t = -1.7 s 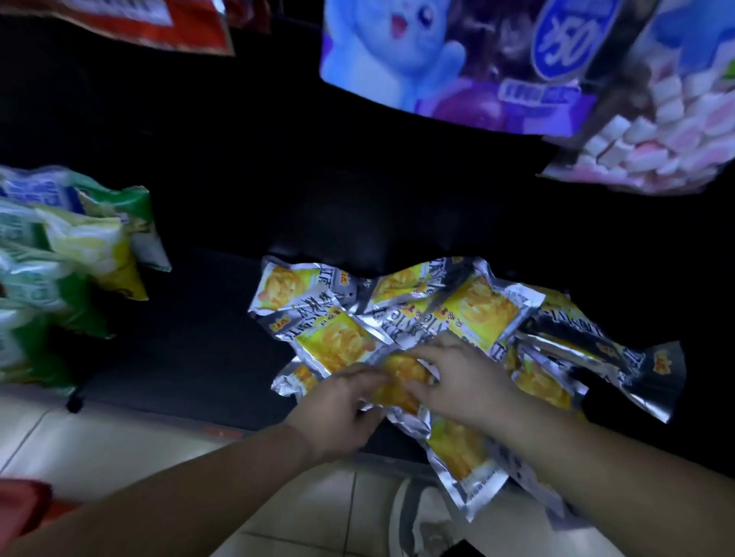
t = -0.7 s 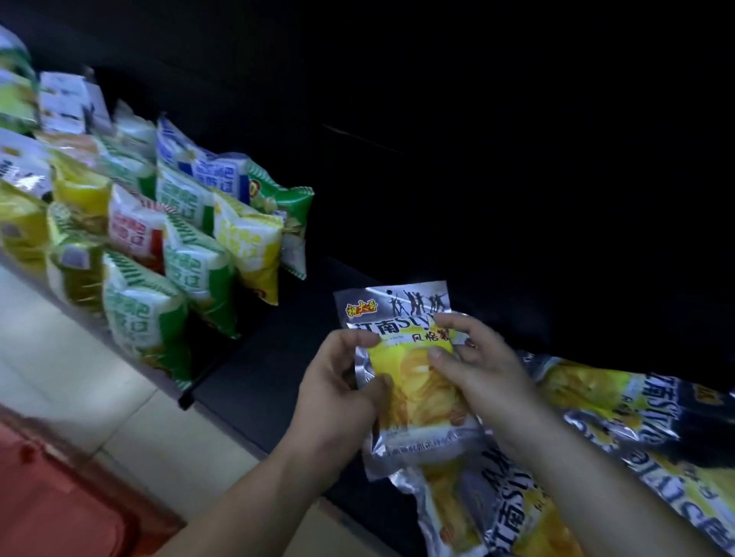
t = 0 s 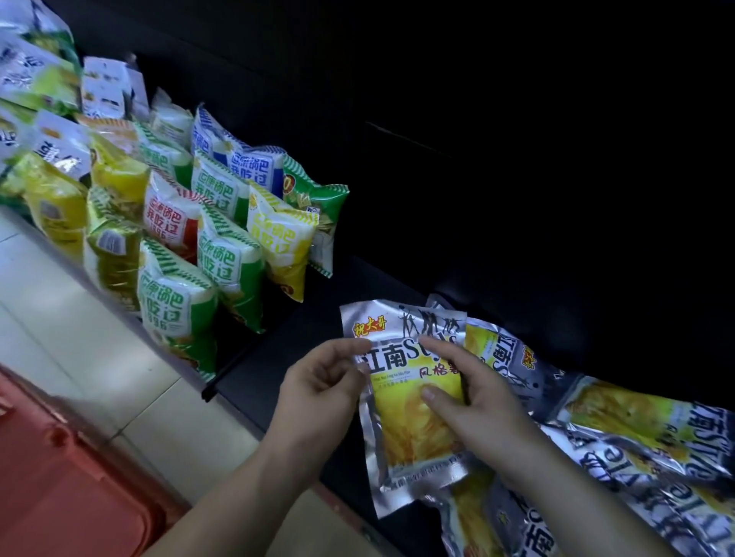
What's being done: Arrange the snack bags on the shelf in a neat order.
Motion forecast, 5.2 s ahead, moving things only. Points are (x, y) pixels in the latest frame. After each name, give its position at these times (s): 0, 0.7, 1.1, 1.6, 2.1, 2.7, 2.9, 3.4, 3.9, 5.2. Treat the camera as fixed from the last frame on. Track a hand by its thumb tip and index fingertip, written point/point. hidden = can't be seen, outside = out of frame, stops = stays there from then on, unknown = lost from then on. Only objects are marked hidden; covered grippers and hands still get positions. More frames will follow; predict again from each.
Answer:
silver and yellow chip bag: (411, 402) (376, 366) (361, 369) (376, 337) (378, 276) (388, 264) (384, 265) (404, 220) stops
silver and yellow chip bag: (502, 356) (502, 356) (502, 356) (502, 356) (502, 356) (502, 356) (502, 356) (471, 351) (458, 326) (369, 291)
left hand: (364, 366)/(374, 351) (375, 398)/(364, 341) (359, 403)/(350, 347) (355, 402)/(348, 345) (388, 351)/(384, 290) (390, 335)/(398, 287) (390, 327)/(389, 281) (441, 358)/(436, 317) (403, 337)/(411, 298) (356, 339)/(350, 290)
right hand: (421, 388)/(420, 335) (414, 348)/(396, 322) (417, 359)/(398, 328) (424, 339)/(411, 309) (396, 265)/(405, 248) (446, 309)/(451, 282) (434, 311)/(429, 298) (478, 341)/(477, 325) (482, 346)/(478, 333) (404, 270)/(411, 240)

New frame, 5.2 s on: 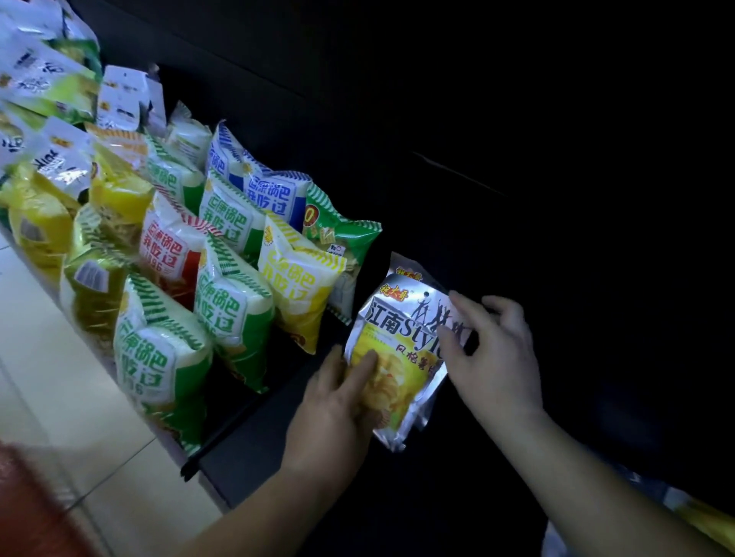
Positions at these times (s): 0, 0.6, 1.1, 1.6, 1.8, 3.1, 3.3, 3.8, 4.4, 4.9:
silver and yellow chip bag: (399, 356) (401, 366) (400, 363) (429, 349) (424, 350) (416, 348) stops
silver and yellow chip bag: outside outside outside outside outside outside outside outside (533, 545) (439, 479)
left hand: (377, 412)/(374, 350) (367, 425)/(363, 370) (369, 427)/(364, 371) (403, 406)/(422, 349) (411, 406)/(420, 342) (408, 492)/(415, 438) outside outside outside/(435, 496) (324, 509)/(358, 438)
right hand: (444, 332)/(454, 295) (439, 342)/(454, 311) (406, 368)/(410, 335) (432, 370)/(447, 323) (423, 384)/(445, 333) (458, 465)/(476, 418) outside/(536, 537) outside outside/(533, 496) (424, 527)/(455, 451)

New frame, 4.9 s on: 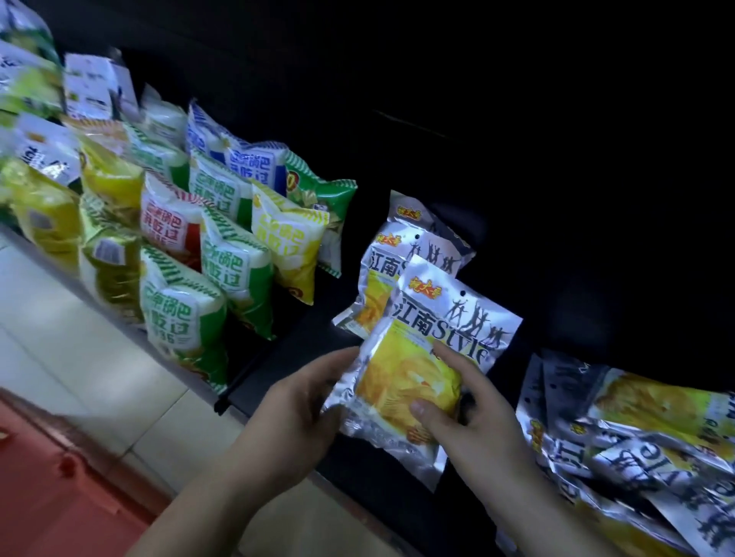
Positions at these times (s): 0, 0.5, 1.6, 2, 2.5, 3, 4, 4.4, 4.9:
silver and yellow chip bag: (421, 365) (386, 325) (373, 331) (372, 323) stops
silver and yellow chip bag: (597, 523) (597, 523) (597, 523) (597, 523) outside (563, 541) (443, 462) (459, 423) (438, 429)
left hand: (338, 406)/(357, 350) (353, 399)/(349, 344) (376, 410)/(364, 354) (421, 429)/(419, 384) outside/(579, 524) outside/(502, 485) (417, 432)/(464, 386) (445, 402)/(411, 398) (398, 381)/(399, 384)
right hand: (414, 403)/(432, 345) (375, 360)/(380, 316) (410, 363)/(410, 320) (484, 429)/(474, 397) outside/(677, 545) outside (457, 474)/(480, 457) (470, 418)/(493, 409) (462, 447)/(472, 396)

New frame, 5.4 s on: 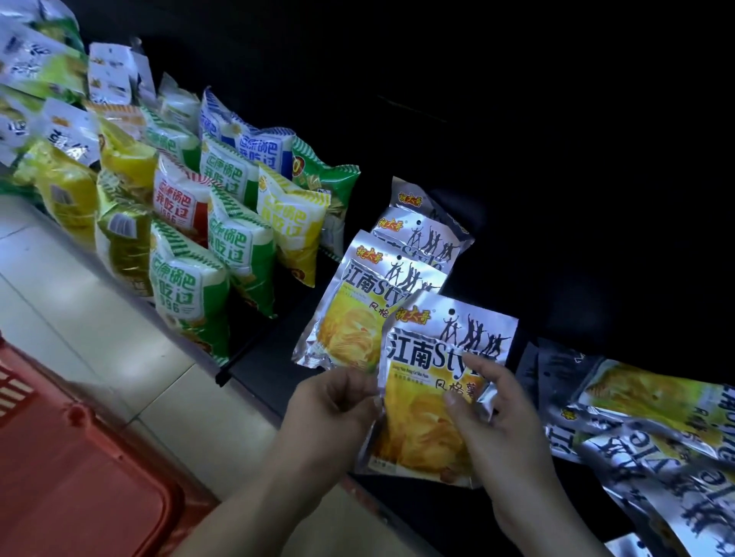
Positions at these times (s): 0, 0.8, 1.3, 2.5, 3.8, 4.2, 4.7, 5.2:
silver and yellow chip bag: (434, 390) (332, 322) (353, 336) (352, 329) (358, 334) (357, 314) (353, 336) (359, 325)
left hand: (376, 402)/(383, 402) (332, 391)/(320, 338) (348, 396)/(333, 342) (348, 403)/(339, 361) (526, 528)/(502, 471) (388, 343)/(372, 311) (353, 363)/(347, 312) (365, 372)/(354, 323)
right hand: (438, 397)/(460, 353) (340, 354)/(348, 309) (362, 367)/(380, 318) (392, 367)/(404, 335) (582, 493)/(577, 472) (433, 318)/(440, 305) (401, 320)/(389, 312) (409, 307)/(409, 294)

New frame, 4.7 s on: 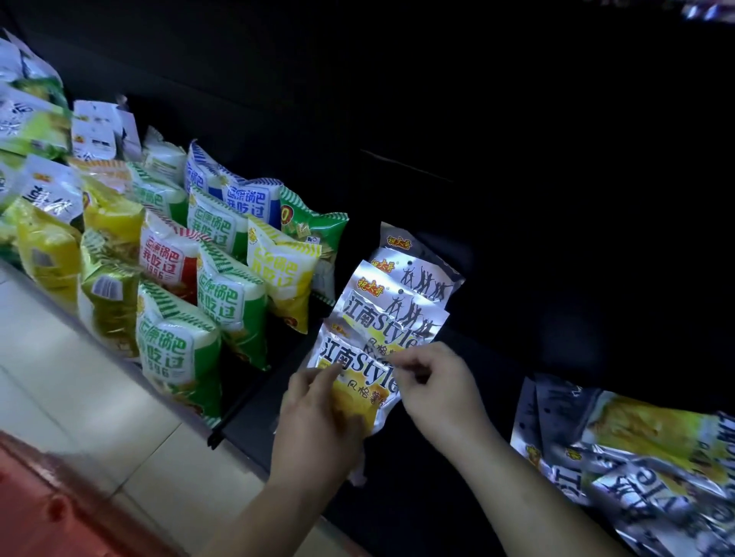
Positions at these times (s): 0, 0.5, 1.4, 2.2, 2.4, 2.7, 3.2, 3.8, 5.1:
silver and yellow chip bag: (350, 388) (356, 377) (353, 381) (346, 376) (353, 375) (358, 379) (361, 377) (360, 376) (384, 330)
left hand: (352, 416)/(343, 362) (364, 424)/(351, 373) (345, 462)/(341, 407) (342, 449)/(323, 397) (358, 449)/(338, 397) (352, 439)/(325, 360) (359, 436)/(331, 356) (348, 441)/(326, 361) outside
right hand: (399, 368)/(386, 361) (405, 355)/(405, 343) (387, 385)/(402, 351) (380, 404)/(386, 362) (375, 394)/(385, 347) (370, 411)/(384, 353) (366, 413)/(387, 356) (362, 413)/(384, 354) outside

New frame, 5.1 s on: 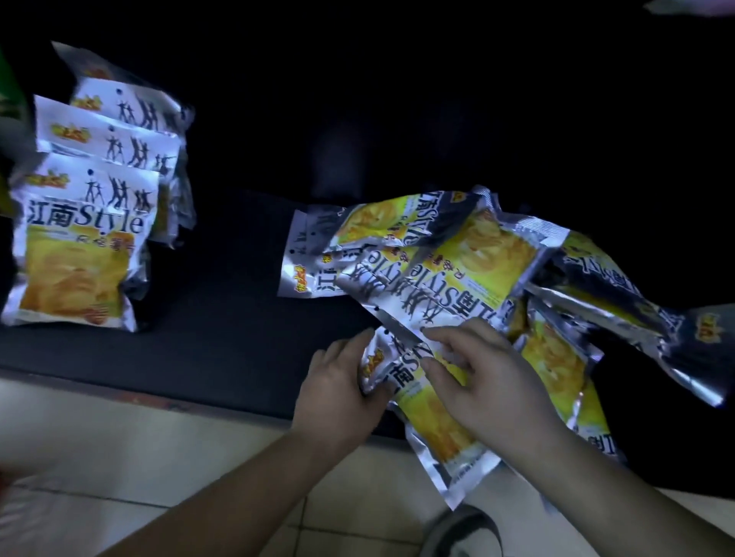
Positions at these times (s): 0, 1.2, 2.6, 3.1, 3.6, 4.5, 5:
silver and yellow chip bag: (431, 413) (83, 307) outside outside outside (8, 231) (8, 231)
silver and yellow chip bag: (402, 221) (402, 221) (402, 221) (402, 221) (402, 221) (293, 262) (308, 290)
left hand: (391, 383)/(377, 327) (116, 264)/(102, 242) (43, 357)/outside (79, 348)/(4, 295) (62, 347)/outside (266, 268)/(252, 205) (279, 314)/(281, 274)
right hand: (426, 362)/(422, 335) (211, 325)/(237, 291) (45, 316)/(74, 299) (81, 324)/(45, 279) (69, 303)/(51, 255) (291, 239)/(301, 211) (326, 257)/(329, 263)

